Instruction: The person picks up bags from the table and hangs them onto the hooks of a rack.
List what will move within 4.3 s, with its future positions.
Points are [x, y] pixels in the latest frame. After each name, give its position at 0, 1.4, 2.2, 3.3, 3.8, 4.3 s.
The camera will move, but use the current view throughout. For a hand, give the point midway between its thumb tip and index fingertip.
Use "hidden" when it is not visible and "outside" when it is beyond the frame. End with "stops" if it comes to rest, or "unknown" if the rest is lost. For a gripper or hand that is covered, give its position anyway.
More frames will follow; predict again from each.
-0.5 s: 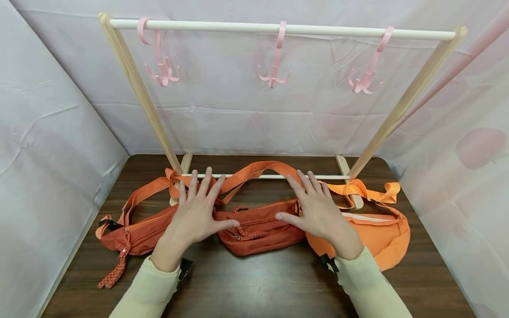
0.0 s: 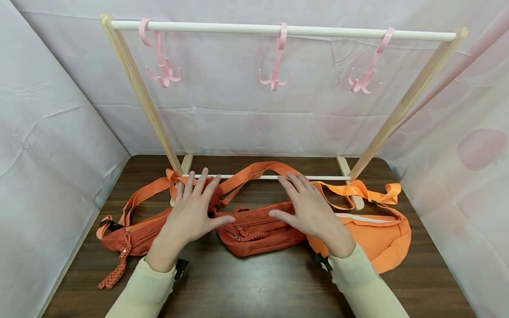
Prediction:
rust-orange waist bag with black buckle: [150, 233] [150, 233] [150, 233] [171, 224] stops
left hand: [225, 197] [181, 188] [154, 182] [153, 189] [155, 188] [160, 180]
right hand: [274, 195] [258, 204] [256, 206] [255, 207] [250, 207] [239, 204]

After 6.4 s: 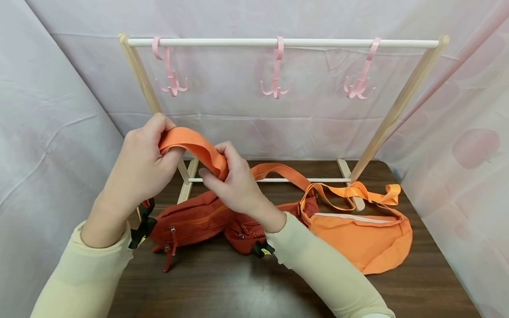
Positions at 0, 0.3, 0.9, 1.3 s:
rust-orange waist bag with black buckle: [195, 220] [210, 218] [220, 210] [225, 212]
left hand: [172, 140] [170, 141] [170, 130] [179, 135]
right hand: [203, 164] [216, 154] [240, 156] [234, 152]

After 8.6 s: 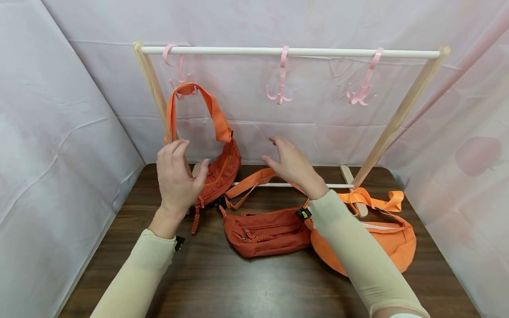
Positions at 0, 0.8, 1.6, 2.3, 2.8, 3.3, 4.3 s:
left hand: [194, 150] [240, 173] [257, 178] [259, 178] [256, 182] [254, 185] [257, 159]
right hand: [265, 147] [279, 153] [290, 164] [291, 171] [293, 181] [293, 179] [277, 171]

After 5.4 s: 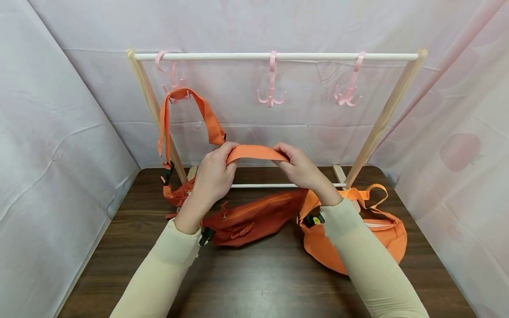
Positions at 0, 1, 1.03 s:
rust-orange waist bag with braided zipper pulls: [254, 219] [261, 200] [261, 199]
left hand: [238, 152] [241, 141] [241, 141]
right hand: [269, 158] [282, 136] [282, 136]

